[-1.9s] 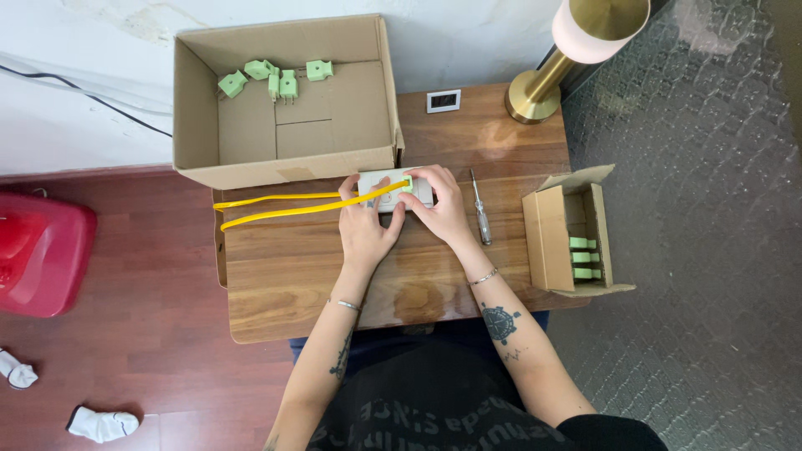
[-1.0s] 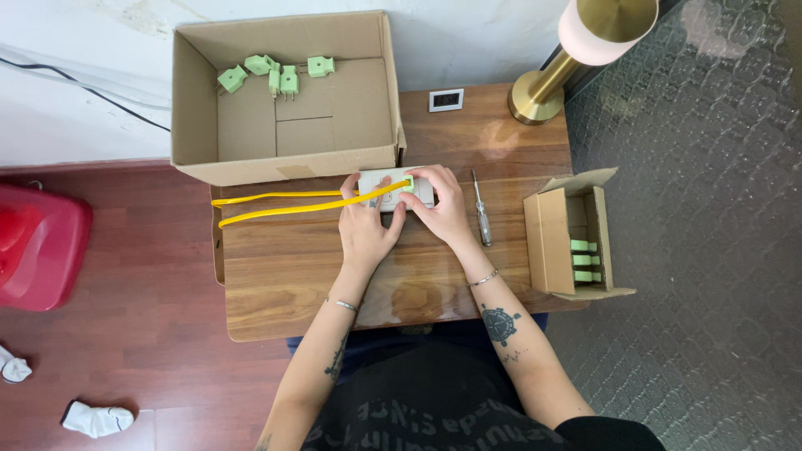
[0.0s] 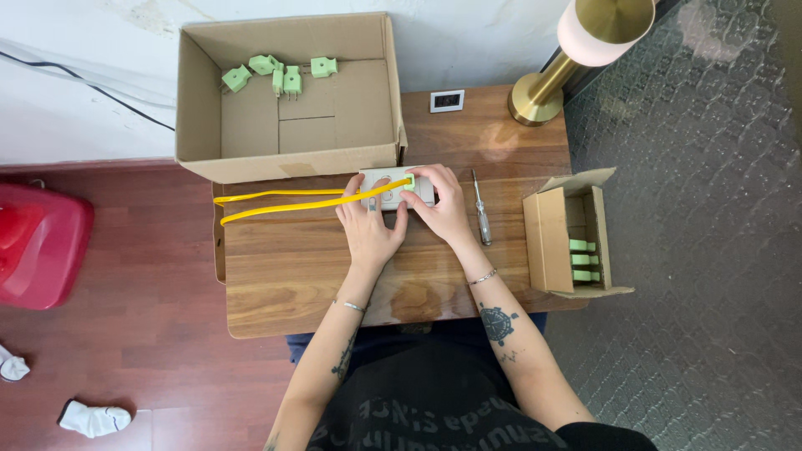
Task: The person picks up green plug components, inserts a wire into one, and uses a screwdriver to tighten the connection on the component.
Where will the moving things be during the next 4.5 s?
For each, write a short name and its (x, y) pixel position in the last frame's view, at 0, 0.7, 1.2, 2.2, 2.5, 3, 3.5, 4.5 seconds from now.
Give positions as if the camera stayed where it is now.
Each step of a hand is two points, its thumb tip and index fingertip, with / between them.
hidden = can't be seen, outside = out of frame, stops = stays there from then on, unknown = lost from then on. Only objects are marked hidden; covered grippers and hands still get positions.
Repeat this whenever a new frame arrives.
left hand: (403, 203)/(387, 180) (404, 201)/(390, 180) (403, 202)/(391, 180) (385, 188)/(372, 165) (385, 190)/(374, 167) (385, 190)/(375, 167) (385, 192)/(377, 166) (409, 204)/(390, 174)

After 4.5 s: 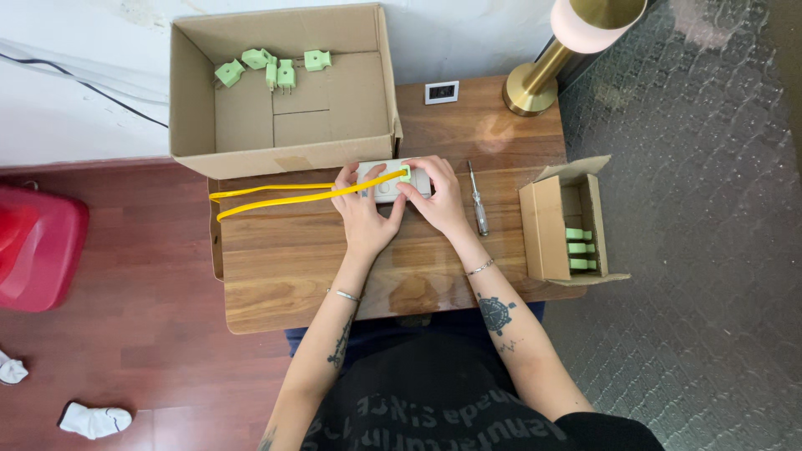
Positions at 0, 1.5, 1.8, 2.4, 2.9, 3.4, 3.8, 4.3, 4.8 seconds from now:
green plug with yellow cable: (405, 174) (405, 174) (404, 174) (404, 174) (405, 174) (404, 175) (405, 176) (421, 179) (440, 217)
left hand: (405, 195)/(385, 166) (406, 195)/(391, 164) (405, 194)/(391, 163) (406, 195)/(391, 164) (406, 194)/(391, 164) (406, 196)/(391, 165) (406, 195)/(390, 166) (406, 197)/(389, 169) (432, 256)/(431, 253)
right hand: (396, 183)/(403, 162) (397, 181)/(396, 162) (396, 180)/(395, 164) (397, 179)/(397, 165) (397, 179)/(396, 163) (397, 181)/(396, 160) (398, 181)/(396, 165) (415, 182)/(413, 164) (434, 225)/(438, 207)

